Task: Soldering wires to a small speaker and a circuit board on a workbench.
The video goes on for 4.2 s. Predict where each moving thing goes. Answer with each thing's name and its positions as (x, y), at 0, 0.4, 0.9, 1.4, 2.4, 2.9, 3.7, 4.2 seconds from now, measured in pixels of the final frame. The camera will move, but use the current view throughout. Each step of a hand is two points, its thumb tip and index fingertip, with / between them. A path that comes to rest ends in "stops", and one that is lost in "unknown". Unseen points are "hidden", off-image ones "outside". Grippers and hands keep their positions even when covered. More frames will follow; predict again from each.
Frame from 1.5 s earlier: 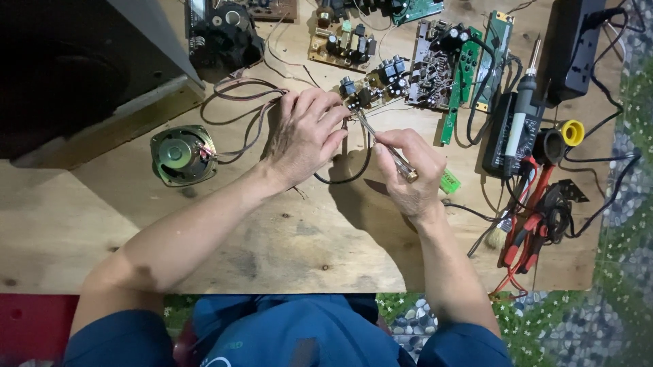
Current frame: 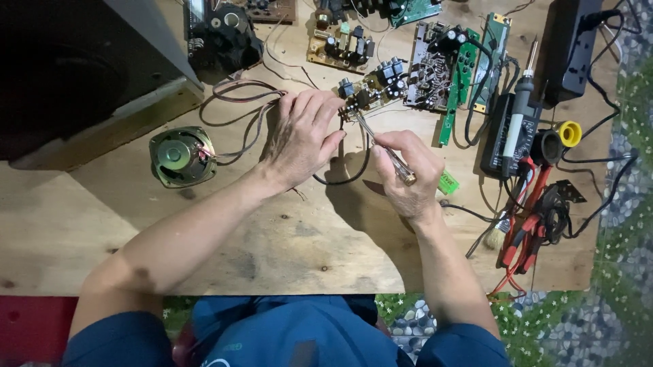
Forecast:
clear-handled tester screwdriver: (389, 151) (388, 151) (388, 150) (389, 149) (393, 149) (391, 149) (401, 147) (424, 131)
left hand: (345, 134)/(344, 105) (344, 133)/(345, 104) (345, 134)/(344, 104) (344, 135)/(348, 108) (344, 134)/(349, 107) (345, 135)/(348, 107) (336, 134)/(340, 106) (315, 131)/(315, 104)
right hand: (374, 145)/(373, 138) (372, 144)/(373, 136) (375, 144)/(375, 137) (377, 142)/(378, 136) (380, 139)/(380, 134) (379, 141)/(378, 136) (393, 137)/(390, 132) (405, 124)/(413, 113)

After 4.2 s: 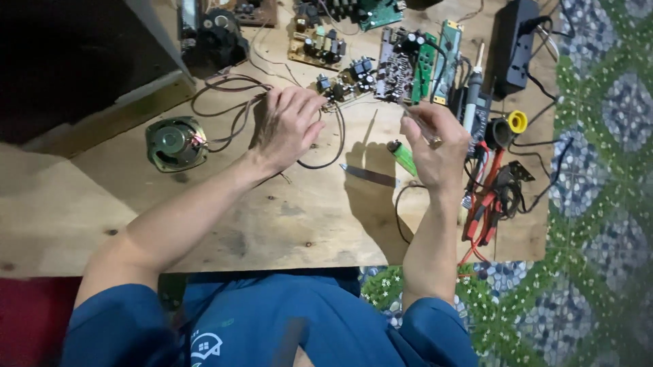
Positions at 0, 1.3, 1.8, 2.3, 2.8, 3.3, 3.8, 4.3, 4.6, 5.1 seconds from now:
clear-handled tester screwdriver: (418, 122) (431, 166) stops
brown speaker wire: (229, 108) (254, 139) (256, 123) (258, 106) (268, 138) stops
thin light-colored wire: (265, 58) (297, 78) (296, 70) (297, 69) (308, 70) (315, 68) stops
left hand: (323, 125)/(326, 100) (297, 95)/(295, 83) (308, 104)/(297, 105) (314, 137)/(301, 137) (312, 80)/(310, 71) (311, 70)/(311, 73) (314, 76)/(309, 77) (315, 78)/(308, 74) (317, 74)/(308, 77) (318, 77)/(315, 78)
right hand: (403, 117)/(409, 108) (299, 111)/(297, 91) (298, 120)/(301, 115) (307, 73)/(322, 79) (318, 79)/(311, 67) (320, 77)/(315, 64) (321, 77)/(321, 80) (322, 74)/(321, 76) (321, 74)/(324, 79) (317, 77)/(323, 78)

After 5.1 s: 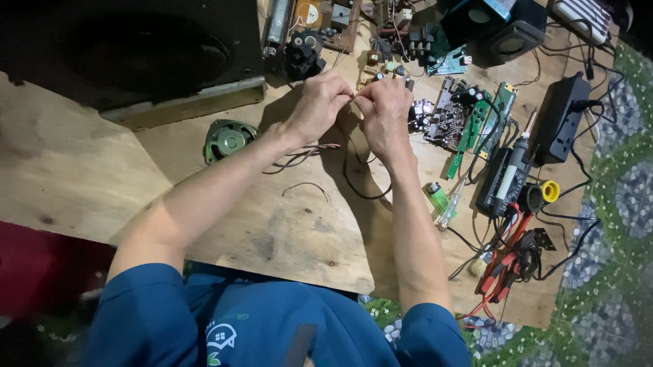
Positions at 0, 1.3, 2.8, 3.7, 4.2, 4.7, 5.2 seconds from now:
left hand: (354, 99)/(352, 100) (350, 101)/(348, 99) (347, 86)/(348, 88) (347, 88)/(347, 79) (345, 90)/(348, 78) (343, 89)/(348, 80) (351, 94)/(350, 82)
right hand: (354, 99)/(359, 101) (364, 98)/(365, 104) (355, 91)/(356, 81) (355, 93)/(356, 94) (351, 90)/(354, 94) (352, 87)/(356, 92) (357, 90)/(359, 92)

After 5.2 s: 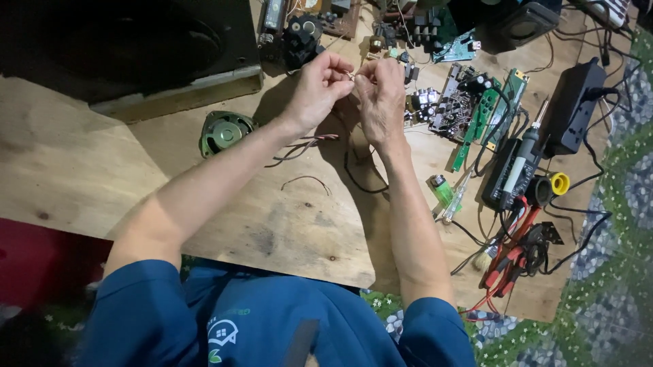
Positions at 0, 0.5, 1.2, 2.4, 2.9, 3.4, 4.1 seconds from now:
left hand: (353, 84)/(352, 70) (346, 76)/(350, 78) (349, 80)/(348, 83) (346, 76)/(347, 78) (351, 79)/(350, 82) (351, 73)/(348, 80) (345, 76)/(343, 82)

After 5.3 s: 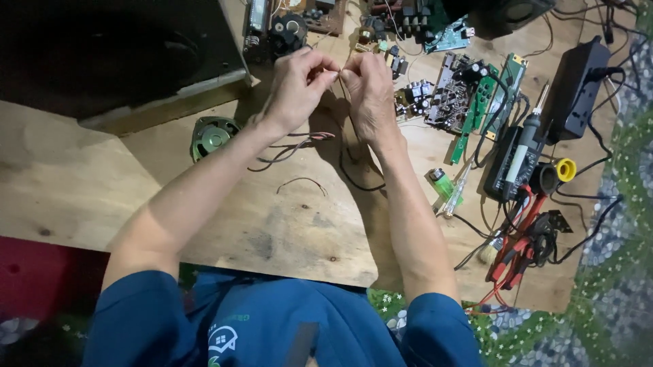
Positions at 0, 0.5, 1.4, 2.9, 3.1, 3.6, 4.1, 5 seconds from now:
left hand: (339, 74)/(337, 73) (332, 68)/(334, 70) (329, 72)/(330, 77) (336, 70)/(342, 67) (328, 75)/(336, 75) (327, 73)/(333, 65) (325, 75)/(336, 70) (331, 76)/(338, 62)
right hand: (345, 70)/(351, 77) (342, 69)/(348, 83) (342, 72)/(346, 83) (345, 68)/(349, 79) (341, 70)/(346, 80) (334, 75)/(335, 70) (330, 72)/(339, 82) (332, 65)/(337, 70)

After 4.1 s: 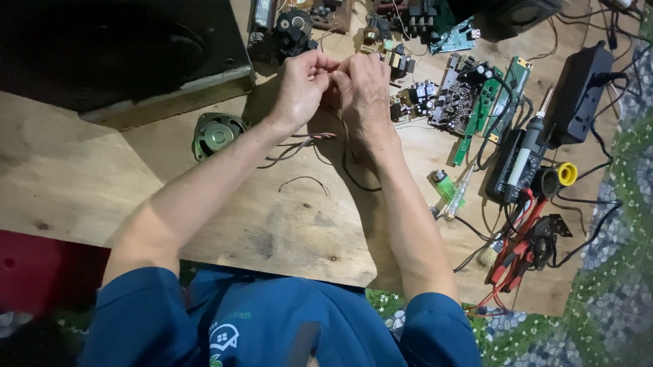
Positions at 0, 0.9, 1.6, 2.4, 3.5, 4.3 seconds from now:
left hand: (332, 74)/(343, 70) (337, 75)/(345, 61) (338, 65)/(341, 59) (332, 60)/(341, 55) (333, 65)/(337, 56) (328, 65)/(333, 59)
right hand: (337, 71)/(345, 81) (339, 64)/(344, 70) (345, 76)/(343, 74) (342, 74)/(342, 78) (339, 73)/(341, 75) (337, 71)/(337, 69)

